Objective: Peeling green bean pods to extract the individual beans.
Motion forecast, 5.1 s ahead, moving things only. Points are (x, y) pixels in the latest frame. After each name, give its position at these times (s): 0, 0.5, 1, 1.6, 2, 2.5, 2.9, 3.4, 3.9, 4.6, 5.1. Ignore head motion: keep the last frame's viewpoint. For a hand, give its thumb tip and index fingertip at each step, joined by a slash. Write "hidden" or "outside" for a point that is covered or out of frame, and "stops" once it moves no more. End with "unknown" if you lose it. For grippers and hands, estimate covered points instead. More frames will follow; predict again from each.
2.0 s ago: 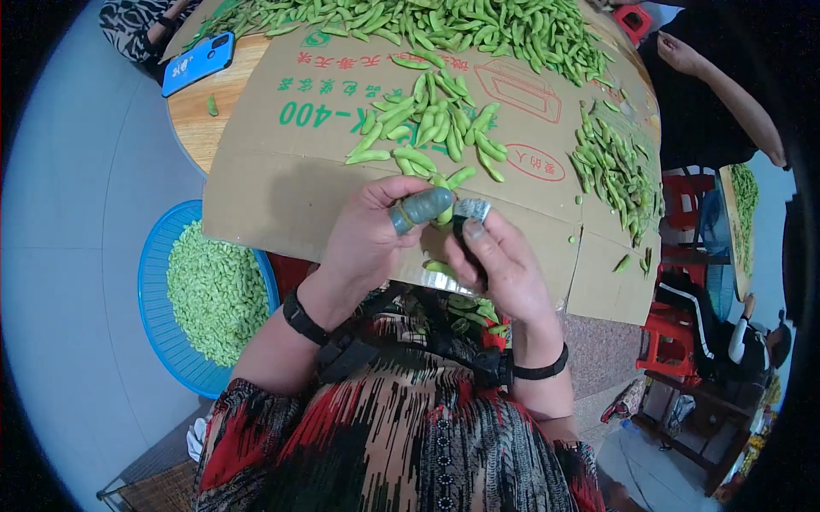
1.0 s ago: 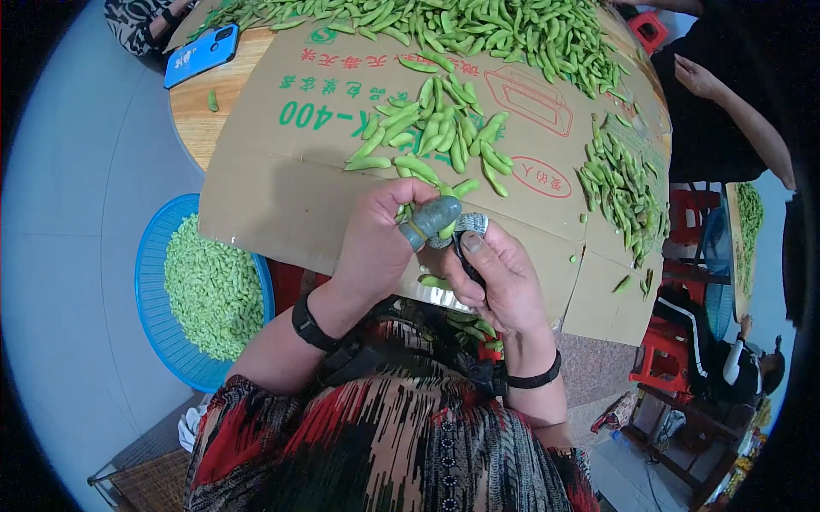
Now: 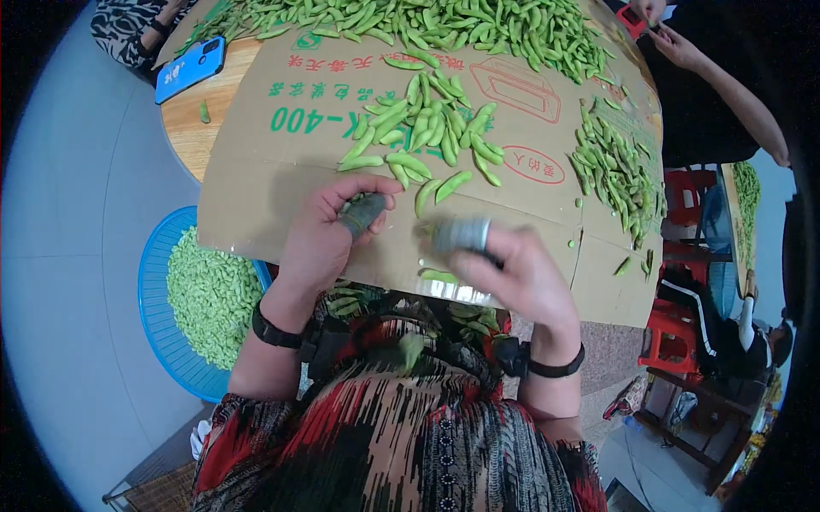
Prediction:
green bean pod: (452, 186) (450, 215) (439, 211) (436, 222) (432, 231) hidden hidden hidden hidden hidden hidden
green bean pod: (424, 196) (424, 196) (424, 196) (424, 196) (424, 196) (408, 188) (426, 192) (401, 230) (413, 239) (431, 218) (426, 265)
left hand: (382, 209)/(399, 189) (436, 222)/(452, 199) (424, 217)/(432, 201) (431, 223)/(439, 207) (430, 242)/(427, 218) (340, 180)/(355, 184) (388, 203)/(405, 186) (400, 196)/(405, 197) (409, 217)/(417, 218) (427, 224)/(431, 191) (415, 252)/(428, 229)
right hand: (462, 257)/(453, 237) (469, 214)/(448, 221) (458, 237)/(446, 254) (462, 229)/(447, 234) (450, 228)/(454, 224) (442, 213)/(446, 203) (442, 211)/(449, 199) (433, 243)/(417, 252) (432, 246)/(428, 260) (474, 208)/(464, 196) (446, 223)/(452, 221)

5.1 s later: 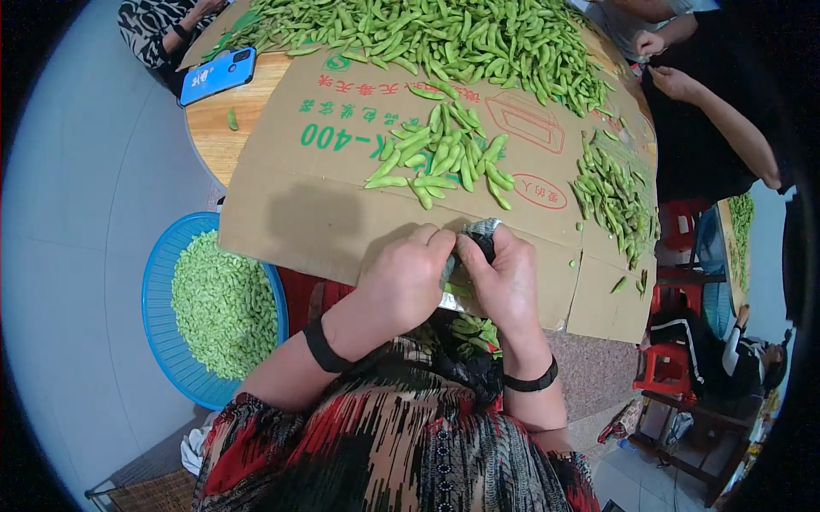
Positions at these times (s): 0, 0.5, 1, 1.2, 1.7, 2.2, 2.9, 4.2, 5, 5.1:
green bean pod: (450, 274) (447, 313) hidden hidden hidden hidden hidden hidden hidden hidden
green bean pod: (422, 196) (422, 196) (448, 206) (446, 235) (438, 238) (438, 235) hidden hidden hidden hidden
green bean pod: (434, 192) (434, 192) (434, 192) (434, 192) (434, 192) (434, 192) (434, 192) (438, 224) (451, 248) hidden
left hand: (433, 267)/(446, 246) (331, 237)/(338, 222) (218, 258)/(211, 230) (383, 246)/(401, 221) (434, 238)/(438, 229) (443, 238)/(447, 224) (420, 274)/(449, 249) (443, 242)/(445, 233) (446, 255)/(460, 212) (444, 265)/(466, 240)
right hand: (463, 242)/(468, 240) (443, 246)/(449, 248) (462, 219)/(471, 223) (467, 239)/(458, 246) (460, 256)/(453, 278) (455, 252)/(448, 260) (457, 212)/(471, 210) (456, 247)/(447, 252) (469, 233)/(456, 237) (468, 239)/(456, 239)

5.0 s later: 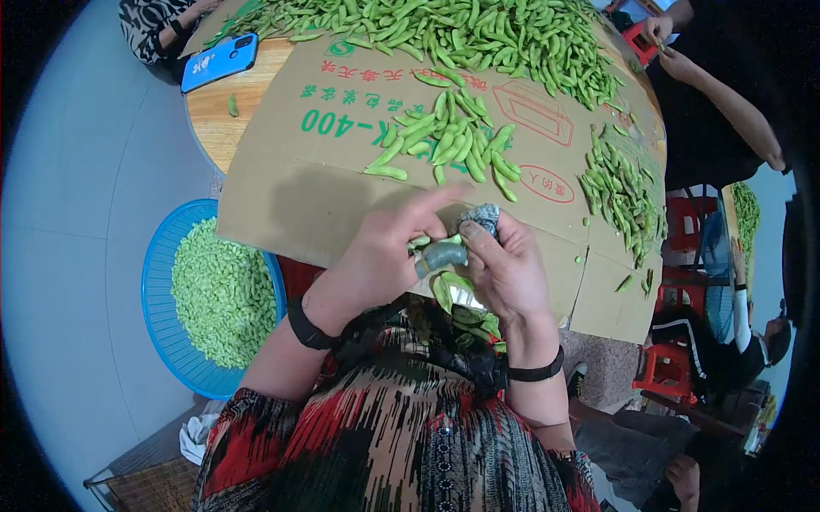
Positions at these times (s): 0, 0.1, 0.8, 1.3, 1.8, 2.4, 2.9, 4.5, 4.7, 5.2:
green bean pod: (439, 174) (439, 174) (443, 182) (435, 220) (438, 208) (444, 215) (428, 217) hidden hidden hidden
green bean pod: (387, 172) (387, 172) (387, 172) (387, 172) (387, 172) (387, 172) (387, 172) (444, 238) (440, 235) (431, 219)
left hand: (446, 248)/(462, 204) (445, 258)/(468, 233) (399, 217)/(407, 209) (418, 233)/(423, 207) (428, 218)/(433, 210) (429, 239)/(439, 210) (426, 234)/(432, 217) (430, 231)/(415, 214) (426, 225)/(415, 214) (442, 237)/(435, 221)
right hand: (471, 226)/(457, 230) (469, 232)/(457, 232) (441, 208)/(456, 203) (449, 216)/(439, 216) (456, 232)/(443, 244) (460, 237)/(443, 243) (448, 233)/(440, 235) (459, 248)/(437, 252) (454, 248)/(444, 262) (454, 242)/(446, 238)

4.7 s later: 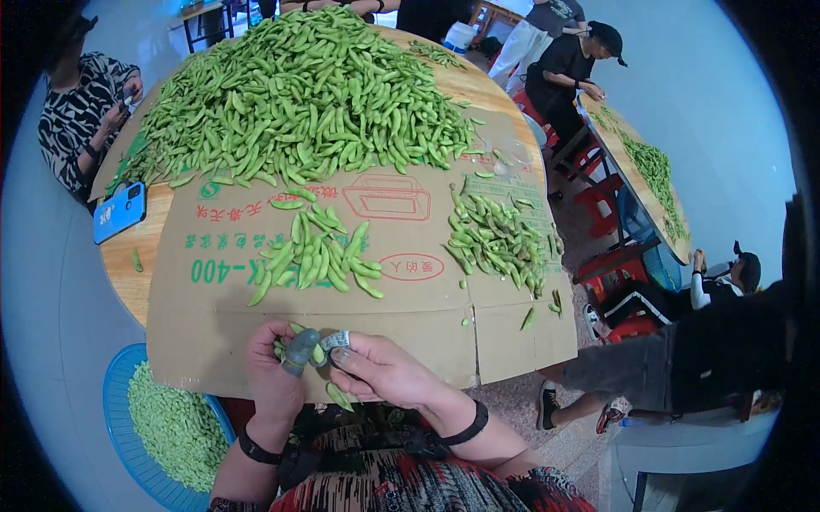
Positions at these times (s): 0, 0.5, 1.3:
left hand: (310, 342)/(298, 335) (328, 347)/(318, 335) (337, 369)/(338, 354)
right hand: (337, 357)/(332, 371) (338, 350)/(332, 348) (364, 347)/(352, 340)

